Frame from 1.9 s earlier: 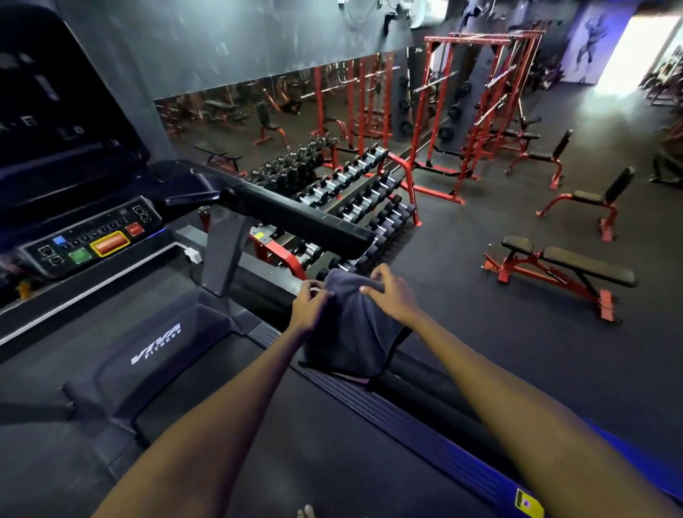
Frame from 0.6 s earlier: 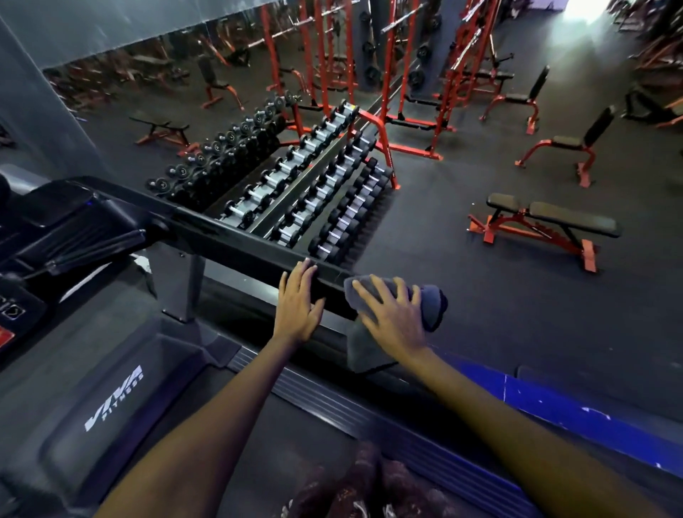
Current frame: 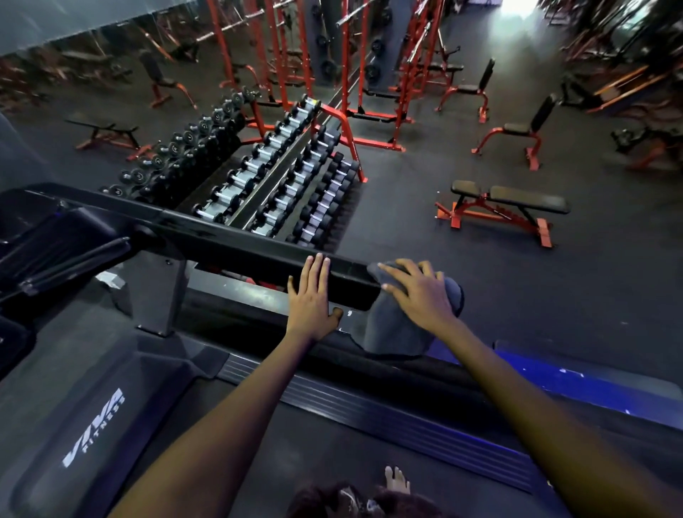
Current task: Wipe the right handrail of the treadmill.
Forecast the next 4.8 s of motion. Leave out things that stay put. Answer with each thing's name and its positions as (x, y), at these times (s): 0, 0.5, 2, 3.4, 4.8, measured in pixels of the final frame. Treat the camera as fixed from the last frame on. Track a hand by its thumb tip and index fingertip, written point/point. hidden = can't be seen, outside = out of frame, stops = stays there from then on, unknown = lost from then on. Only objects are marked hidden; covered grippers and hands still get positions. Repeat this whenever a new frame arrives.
gray and pink cleaning cloth: (406, 312) (397, 318) (324, 313) (304, 294) (254, 278)
left hand: (339, 312)/(322, 261) (329, 310)/(323, 259) (255, 280)/(262, 235) (226, 270)/(235, 226) (198, 266)/(203, 220)
right hand: (382, 279)/(382, 262) (379, 279)/(383, 262) (322, 266)/(333, 252) (282, 250)/(283, 239) (227, 234)/(230, 230)

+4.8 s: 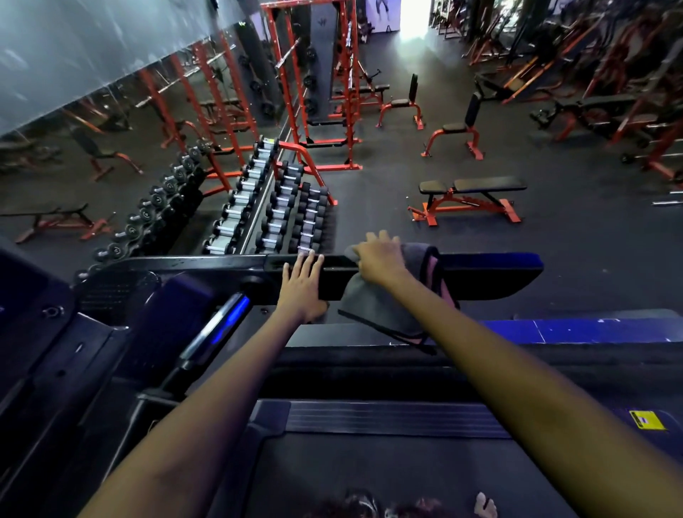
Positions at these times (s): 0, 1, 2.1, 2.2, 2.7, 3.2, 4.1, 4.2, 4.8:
gray and pink cleaning cloth: (395, 294) (358, 290) (324, 284) (336, 277) (336, 264) (329, 263) (302, 265) (293, 268) (286, 265)
left hand: (325, 299)/(317, 253) (295, 296)/(290, 255) (260, 291)/(254, 257) (260, 293)/(257, 257) (264, 295)/(252, 254) (274, 281)/(246, 252) (263, 281)/(212, 263) (247, 271)/(212, 265) (208, 281)/(175, 269)
right hand: (357, 258)/(352, 254) (321, 257)/(313, 250) (284, 254)/(264, 256) (298, 241)/(279, 250) (285, 280)/(270, 253) (278, 260)/(262, 253) (258, 256)/(242, 252) (247, 259)/(231, 252) (242, 262)/(224, 257)

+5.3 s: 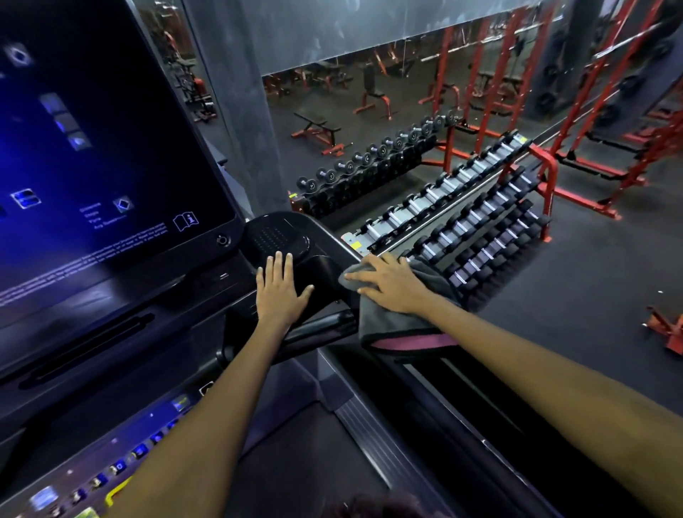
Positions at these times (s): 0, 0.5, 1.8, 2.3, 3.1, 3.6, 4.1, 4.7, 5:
gray and pink cleaning cloth: (403, 308) (396, 301) (339, 250) (331, 239) (357, 260) (329, 232) (298, 213) (312, 230) (307, 230)
left hand: (310, 282)/(284, 252) (311, 287)/(284, 251) (320, 286)/(284, 252) (321, 286)/(281, 256) (324, 278)/(282, 250) (314, 279)/(279, 256) (315, 281)/(280, 256) (305, 292)/(262, 263) (302, 294)/(250, 273)
right hand: (359, 285)/(347, 269) (356, 276)/(345, 262) (309, 222)/(297, 217) (300, 215)/(286, 213) (324, 231)/(309, 229) (300, 215)/(284, 216) (255, 217)/(242, 217) (267, 257)/(249, 257) (254, 247)/(240, 245)

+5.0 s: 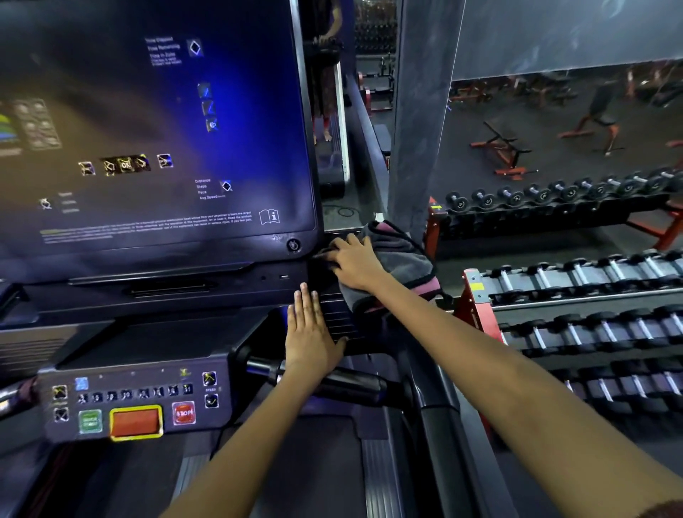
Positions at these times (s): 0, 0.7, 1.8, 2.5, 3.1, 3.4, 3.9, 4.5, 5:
gray and pink cleaning cloth: (390, 267) (377, 280) (357, 289) (378, 297) (379, 298) (375, 285) (386, 276) (393, 277) (392, 269)
left hand: (346, 332)/(307, 287) (335, 327)/(285, 297) (320, 331)/(279, 294) (326, 333)/(291, 286) (330, 333)/(303, 289) (331, 332)/(304, 288) (327, 327)/(305, 285) (333, 327)/(308, 287) (327, 328)/(309, 285)
right hand: (327, 262)/(319, 253) (322, 272)/(314, 265) (307, 288)/(292, 275) (330, 310)/(315, 299) (332, 286)/(323, 275) (329, 264)/(321, 255) (343, 280)/(328, 266) (360, 265)/(335, 264) (352, 261)/(333, 254)

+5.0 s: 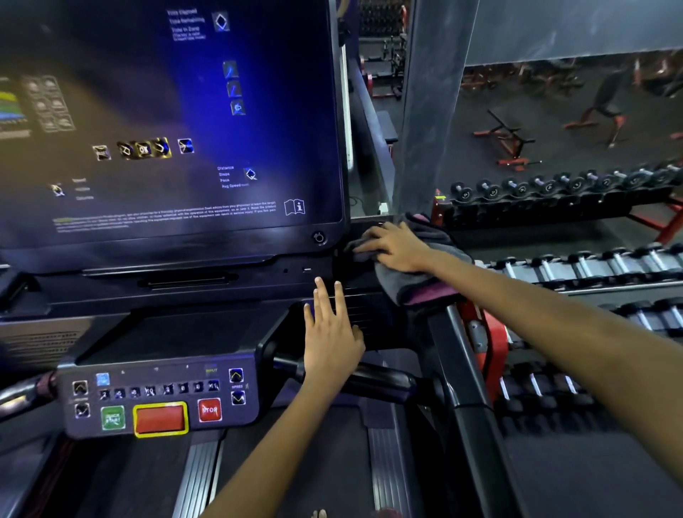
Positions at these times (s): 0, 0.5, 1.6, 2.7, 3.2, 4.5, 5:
gray and pink cleaning cloth: (416, 263) (393, 244) (451, 317) (385, 304) (381, 306) (391, 314) (394, 316)
left hand: (353, 323)/(333, 279) (342, 326)/(333, 279) (340, 329)/(331, 280) (347, 390)/(324, 356) (342, 400)/(324, 355) (337, 412)/(325, 356) (340, 414)/(325, 356)
right hand: (374, 253)/(354, 246) (352, 229)/(349, 222) (407, 283)/(400, 266) (356, 342)/(330, 325) (336, 329)/(332, 329) (359, 332)/(337, 323) (356, 338)/(354, 341)

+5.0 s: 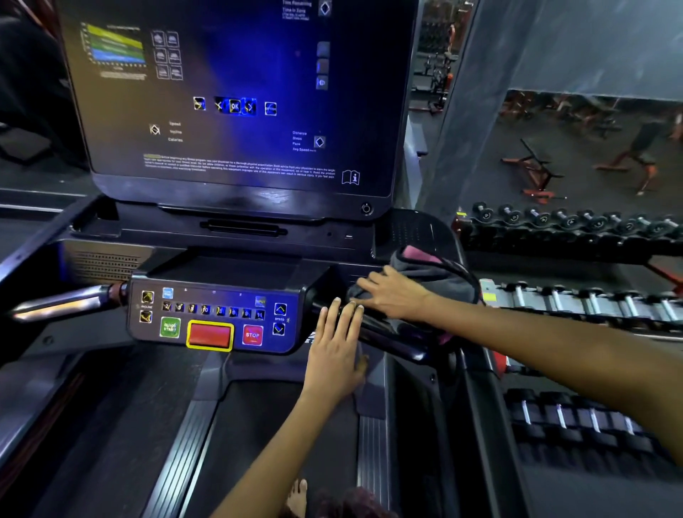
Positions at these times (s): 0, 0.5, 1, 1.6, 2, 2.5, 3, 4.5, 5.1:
gray and pink cleaning cloth: (418, 290) (443, 295) (407, 283) (451, 285) (478, 313) (489, 356) (500, 378) (388, 331) (406, 343)
left hand: (360, 364)/(355, 311) (361, 360)/(356, 311) (360, 364)/(356, 313) (358, 365)/(355, 313) (355, 363)/(354, 313) (355, 365)/(353, 316) (354, 361)/(353, 311) (300, 346)/(309, 297) (306, 344)/(322, 301)
right hand: (383, 303)/(378, 309) (407, 305)/(394, 312) (367, 295)/(359, 300) (413, 284)/(385, 276) (437, 292)/(430, 289) (438, 336)/(439, 329) (460, 326)/(444, 313) (317, 323)/(325, 286) (360, 347)/(353, 310)

